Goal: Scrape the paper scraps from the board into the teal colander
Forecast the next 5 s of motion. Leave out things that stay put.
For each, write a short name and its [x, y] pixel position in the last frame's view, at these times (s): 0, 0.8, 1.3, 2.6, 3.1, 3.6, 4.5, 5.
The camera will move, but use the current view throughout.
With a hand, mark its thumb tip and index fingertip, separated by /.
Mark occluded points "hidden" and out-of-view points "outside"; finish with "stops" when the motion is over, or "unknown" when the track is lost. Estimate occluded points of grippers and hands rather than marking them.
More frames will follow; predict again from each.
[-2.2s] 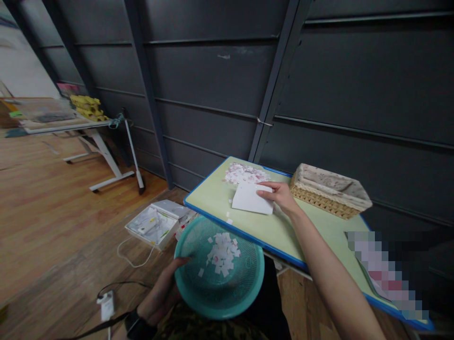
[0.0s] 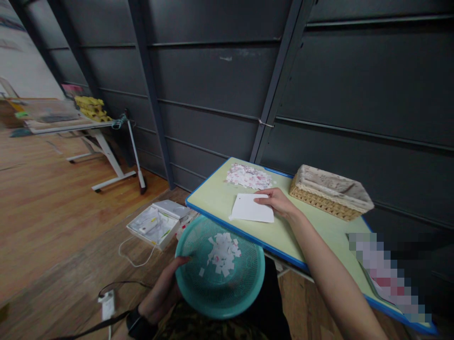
white plastic scraper: [252, 208] [270, 180] [263, 182] [251, 187] [252, 189] [263, 196] [264, 198] [260, 204]
small white paper scrap: hidden hidden hidden [239, 190] [242, 192] [246, 205] [244, 208] [239, 213]
right hand: [255, 202]/[253, 197] [276, 178]/[281, 180] [272, 181]/[272, 179] [258, 185]/[257, 181] [260, 186]/[258, 184] [268, 188]/[267, 184] [268, 190]/[268, 190] [262, 197]/[263, 196]

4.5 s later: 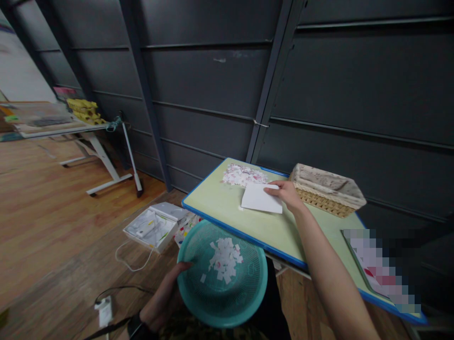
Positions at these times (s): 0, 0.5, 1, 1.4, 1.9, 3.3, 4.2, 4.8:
white plastic scraper: [260, 197] [256, 204] [250, 208] [246, 212] [269, 180] [262, 185] [264, 187] [265, 189]
small white paper scrap: [240, 208] [236, 214] [230, 221] hidden hidden hidden hidden hidden
small bunch of paper scraps: hidden hidden hidden hidden hidden [251, 190] [249, 196] [247, 200]
right hand: [264, 190]/[264, 189] [258, 197]/[259, 196] [252, 200]/[252, 199] [249, 204]/[248, 202] [276, 176]/[280, 177] [269, 182]/[267, 179] stops

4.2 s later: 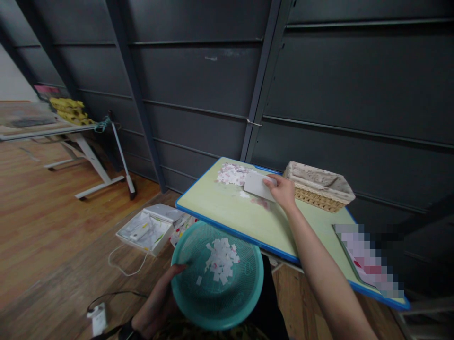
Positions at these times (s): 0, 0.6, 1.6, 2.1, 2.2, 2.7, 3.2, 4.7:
white plastic scraper: [258, 185] [259, 187] [255, 191] [258, 192] [263, 192] [263, 196] [261, 197] [244, 211]
small bunch of paper scraps: [244, 195] [242, 199] [243, 201] [238, 204] [240, 204] [239, 206] [237, 208] hidden
right hand: [265, 180]/[264, 178] [266, 181]/[264, 179] [261, 183]/[260, 181] [263, 184]/[262, 183] [266, 183]/[266, 182] [264, 187]/[264, 187] [263, 188]/[262, 187] [247, 201]/[246, 198]

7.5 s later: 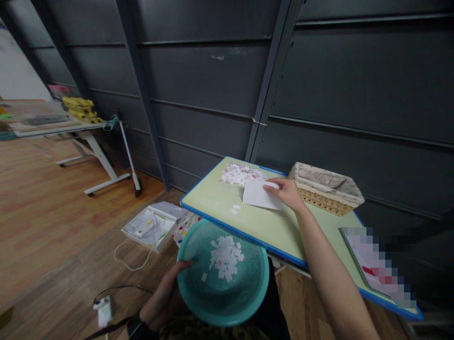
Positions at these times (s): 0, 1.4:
white plastic scraper: [262, 194] [253, 199]
right hand: [264, 186]/[263, 185] [256, 191]/[256, 189]

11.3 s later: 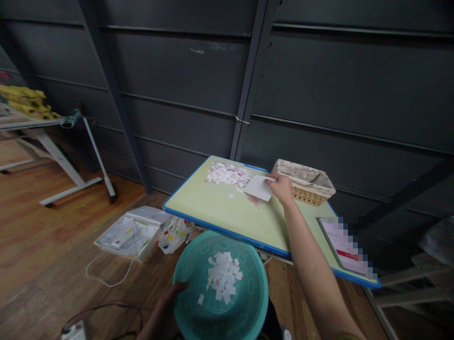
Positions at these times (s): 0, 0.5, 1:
white plastic scraper: [259, 187] [254, 187] [249, 189]
right hand: [267, 181]/[265, 178] [262, 181]/[259, 178] [257, 182]/[254, 178]

